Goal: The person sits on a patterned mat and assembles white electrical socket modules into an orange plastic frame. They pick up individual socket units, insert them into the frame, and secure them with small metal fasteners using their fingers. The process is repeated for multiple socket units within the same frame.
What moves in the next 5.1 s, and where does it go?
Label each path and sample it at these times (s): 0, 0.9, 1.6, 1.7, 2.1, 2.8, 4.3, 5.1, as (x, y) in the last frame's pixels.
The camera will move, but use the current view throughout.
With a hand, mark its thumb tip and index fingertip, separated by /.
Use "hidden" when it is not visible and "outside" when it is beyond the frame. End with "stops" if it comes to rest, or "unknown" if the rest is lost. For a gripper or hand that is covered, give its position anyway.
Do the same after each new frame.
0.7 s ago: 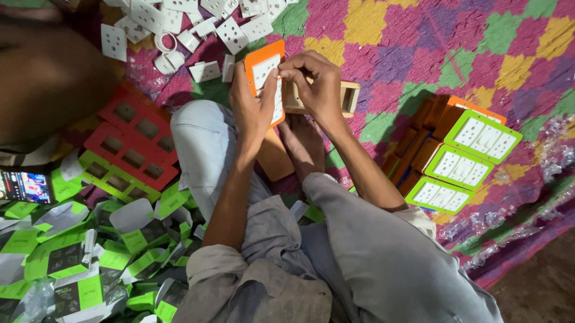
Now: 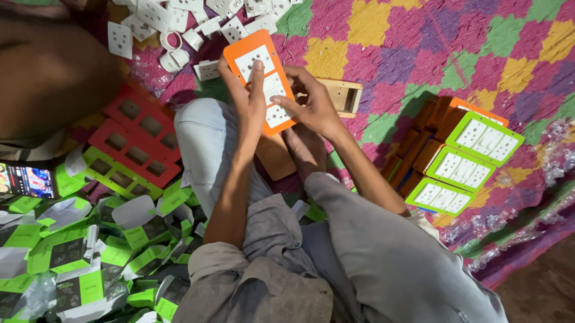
orange plastic frame with white sockets: (262, 82) (261, 74) (259, 73) (260, 73) (264, 74) (270, 75) (289, 76) (294, 81)
left hand: (258, 60)/(233, 44) (263, 65)/(248, 44) (246, 57)/(246, 46) (247, 61)/(247, 48) (248, 61)/(252, 48) (259, 64)/(261, 51) (296, 82)/(292, 61) (294, 82)/(293, 63)
right hand: (276, 99)/(279, 74) (274, 130)/(262, 75) (323, 59)/(319, 43) (319, 53)/(317, 44) (318, 52)/(320, 41) (321, 53)/(326, 47) (306, 66)/(303, 58) (305, 65)/(308, 57)

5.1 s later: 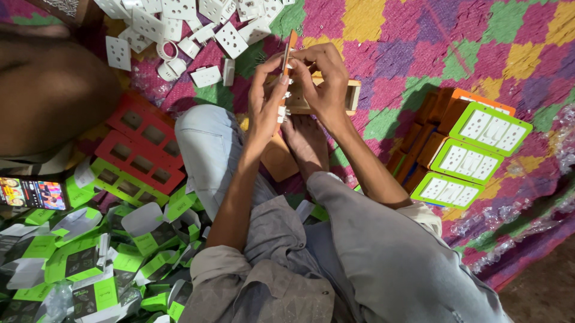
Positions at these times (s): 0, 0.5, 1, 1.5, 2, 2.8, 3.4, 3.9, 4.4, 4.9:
orange plastic frame with white sockets: (285, 79) (290, 82) (289, 90) (287, 97) (286, 99) (284, 99) (285, 99) (284, 99) (285, 98) (237, 70)
left hand: (285, 80)/(283, 61) (290, 83)/(289, 64) (275, 77)/(286, 67) (270, 82)/(287, 75) (269, 84)/(287, 76) (267, 86)/(284, 78) (266, 86)/(284, 80) (267, 84)/(284, 77) (267, 84)/(284, 77) (209, 63)/(230, 42)
right hand: (294, 62)/(296, 53) (300, 53)/(308, 37) (297, 84)/(294, 55) (304, 119)/(291, 72) (300, 116)/(296, 56) (299, 117)/(293, 54) (298, 116)/(290, 65) (297, 114)/(296, 63) (295, 116)/(291, 68) (266, 163)/(272, 123)

